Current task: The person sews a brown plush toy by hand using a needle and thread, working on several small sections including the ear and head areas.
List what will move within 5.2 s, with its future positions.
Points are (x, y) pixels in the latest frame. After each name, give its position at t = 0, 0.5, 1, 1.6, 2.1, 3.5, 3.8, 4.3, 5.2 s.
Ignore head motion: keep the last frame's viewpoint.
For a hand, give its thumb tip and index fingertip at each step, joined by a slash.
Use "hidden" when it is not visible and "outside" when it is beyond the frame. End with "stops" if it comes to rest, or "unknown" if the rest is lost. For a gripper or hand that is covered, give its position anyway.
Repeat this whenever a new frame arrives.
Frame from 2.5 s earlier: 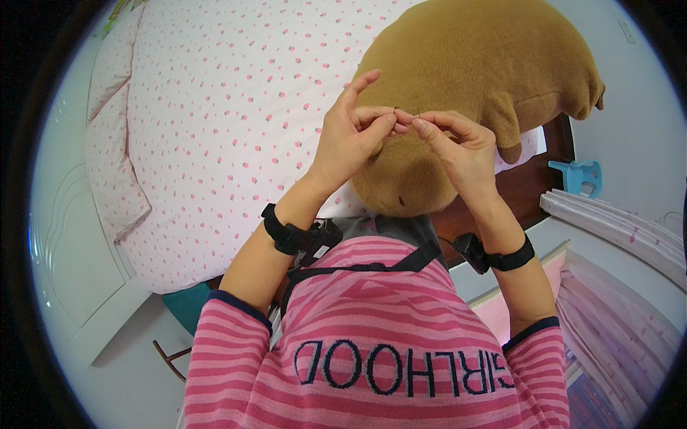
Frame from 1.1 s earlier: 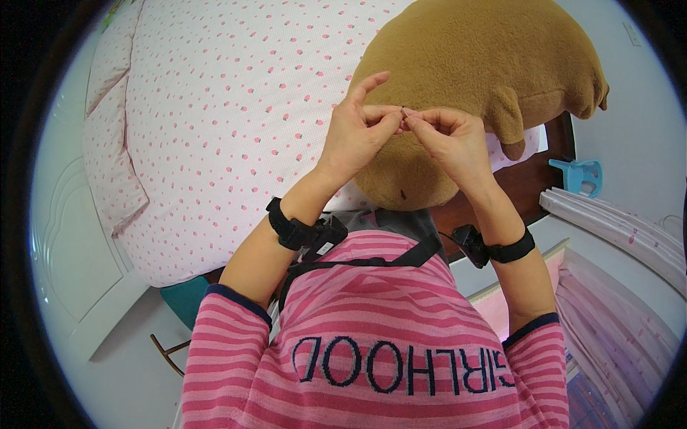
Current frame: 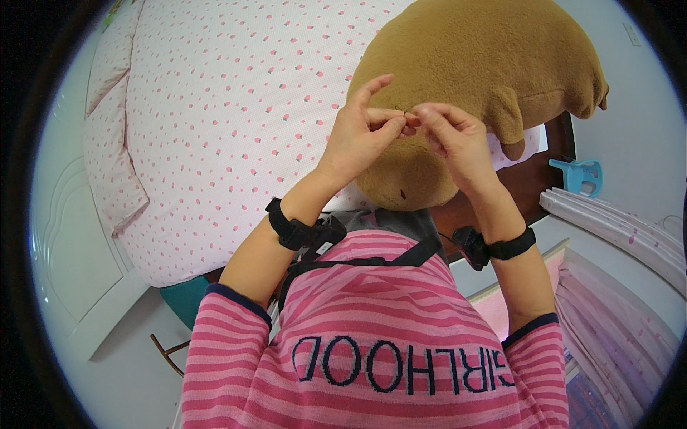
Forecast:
left hand: (401, 118)/(386, 82) (404, 130)/(391, 85) (406, 125)/(409, 121) (407, 122)/(409, 128) (402, 120)/(405, 126) (392, 114)/(392, 118) (395, 113)/(399, 119) stops
right hand: (423, 114)/(415, 113) (414, 122)/(409, 119) (419, 115)/(415, 120) (415, 118)/(413, 125) (412, 121)/(412, 125) (415, 124)/(416, 123) (407, 119)/(404, 117) (403, 117)/(399, 114) (410, 116)/(408, 128)

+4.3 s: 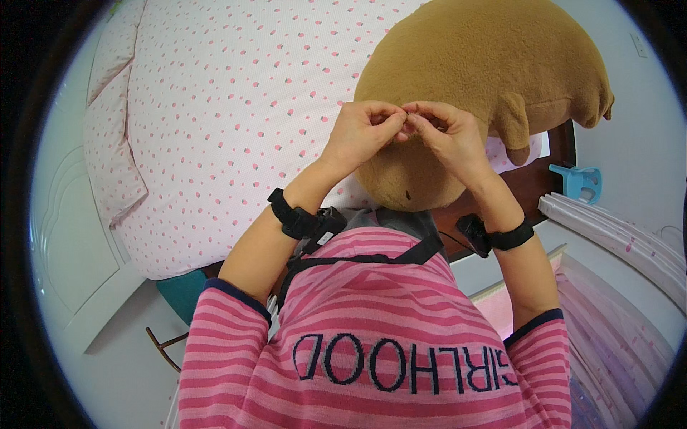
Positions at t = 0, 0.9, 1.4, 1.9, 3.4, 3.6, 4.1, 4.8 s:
sewing needle with brown thread: (410, 115) (427, 116) (412, 119) (413, 120) (399, 114) stops
left hand: (404, 115)/(407, 119) (404, 116)/(409, 121) (404, 124)/(406, 126) (397, 114)/(401, 120) (393, 110)/(391, 109) stops
right hand: (412, 117)/(407, 114) (419, 116)/(415, 128) (412, 121)/(413, 130) (414, 120)/(414, 129) (401, 118)/(394, 125) stops

